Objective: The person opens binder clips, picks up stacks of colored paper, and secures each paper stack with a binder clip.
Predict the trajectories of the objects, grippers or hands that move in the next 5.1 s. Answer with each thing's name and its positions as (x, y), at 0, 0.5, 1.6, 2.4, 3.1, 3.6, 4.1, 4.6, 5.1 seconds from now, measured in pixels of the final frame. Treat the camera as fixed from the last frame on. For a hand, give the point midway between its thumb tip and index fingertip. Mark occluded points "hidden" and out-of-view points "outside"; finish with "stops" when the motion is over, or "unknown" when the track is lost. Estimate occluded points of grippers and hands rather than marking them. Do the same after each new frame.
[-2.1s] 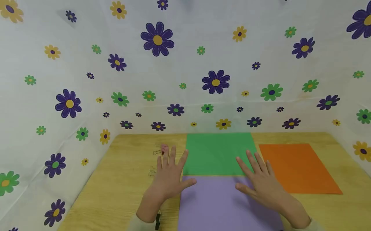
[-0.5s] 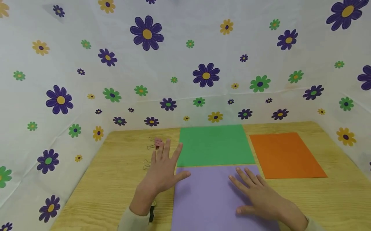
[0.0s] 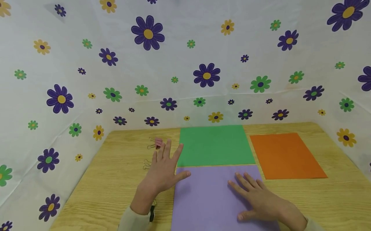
yellow binder clip: hidden hidden (150, 200) (150, 200) (151, 200) (153, 194) (157, 188) (156, 176) (155, 152)

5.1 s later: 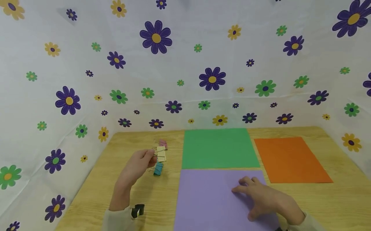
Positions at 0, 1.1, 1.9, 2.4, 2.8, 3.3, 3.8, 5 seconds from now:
yellow binder clip: (161, 154) (149, 131) (145, 128) stops
left hand: (152, 152) (143, 134) (144, 132) (141, 132) stops
right hand: (231, 200) (231, 200) (231, 200) (230, 197) (237, 180) (238, 175) stops

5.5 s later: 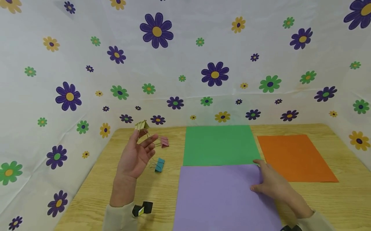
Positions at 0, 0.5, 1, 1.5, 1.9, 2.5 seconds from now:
purple paper stack: (226, 198) (226, 197) (228, 191) (231, 178) (238, 159) (237, 134)
right hand: (242, 170) (245, 170) (246, 160) (252, 152) (264, 144) (268, 132)

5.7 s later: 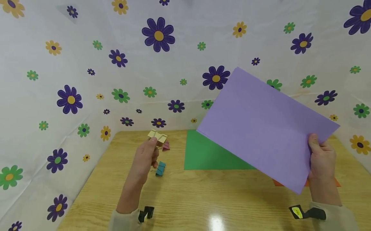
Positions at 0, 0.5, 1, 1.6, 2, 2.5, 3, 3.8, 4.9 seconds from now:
yellow binder clip: (158, 137) (161, 138) (164, 140) (169, 143) (171, 146) (174, 149) (174, 149) (177, 151) (182, 154)
purple paper stack: hidden hidden hidden (258, 140) (255, 147) (252, 151) (250, 153) (248, 155) (246, 156)
left hand: (155, 141) (158, 141) (161, 143) (163, 147) (165, 148) (168, 149) (169, 149) (171, 153) (169, 158)

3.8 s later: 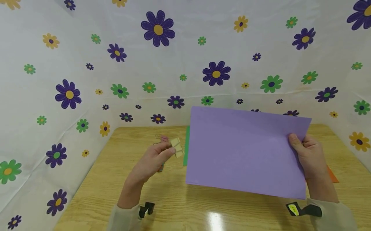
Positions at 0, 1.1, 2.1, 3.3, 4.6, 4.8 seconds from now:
yellow binder clip: (177, 147) (181, 151) (185, 160) stops
purple paper stack: (247, 151) (245, 152) (240, 159) stops
left hand: (170, 149) (168, 154) (171, 161) stops
right hand: (276, 132) (274, 132) (268, 135) stops

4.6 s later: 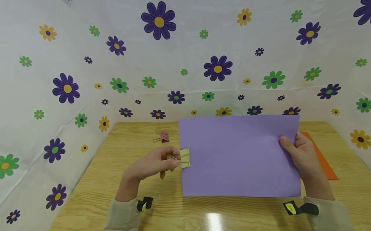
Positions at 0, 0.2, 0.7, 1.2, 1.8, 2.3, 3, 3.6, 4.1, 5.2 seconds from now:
yellow binder clip: (185, 158) (184, 156) (184, 152) (183, 153) (182, 158) (180, 168) (179, 176) (181, 180) (183, 186) (183, 195)
purple paper stack: (239, 156) (239, 155) (236, 152) (234, 154) (235, 160) (231, 172) (229, 181) (230, 184) (230, 191) (230, 200)
left hand: (174, 158) (173, 156) (170, 149) (170, 150) (169, 154) (167, 165) (164, 174) (167, 179) (165, 184) (166, 190)
right hand: (268, 133) (267, 133) (266, 132) (264, 134) (262, 139) (259, 151) (258, 162) (260, 168) (260, 173) (260, 182)

